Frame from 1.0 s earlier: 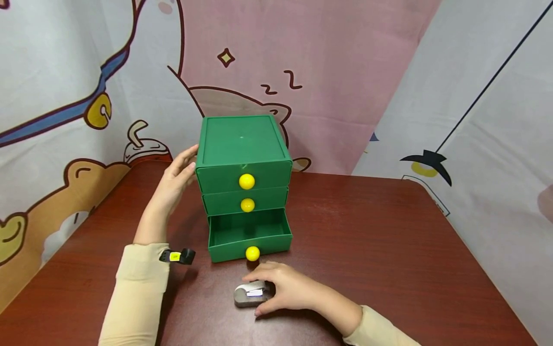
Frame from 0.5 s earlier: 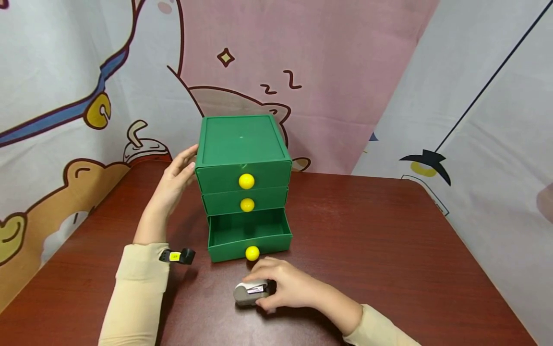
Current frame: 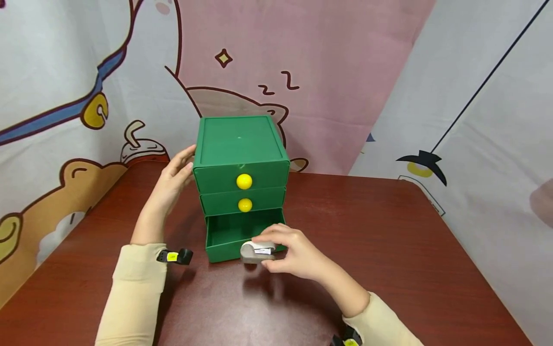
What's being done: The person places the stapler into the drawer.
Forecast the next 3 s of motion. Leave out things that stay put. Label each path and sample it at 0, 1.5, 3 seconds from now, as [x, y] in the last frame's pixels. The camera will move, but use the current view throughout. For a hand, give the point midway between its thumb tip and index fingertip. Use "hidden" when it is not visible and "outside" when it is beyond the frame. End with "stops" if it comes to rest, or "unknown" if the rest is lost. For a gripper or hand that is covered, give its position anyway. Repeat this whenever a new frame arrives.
small gray stapler: [258, 252] [259, 228] [263, 232]
right hand: [264, 254] [263, 228] [252, 259]

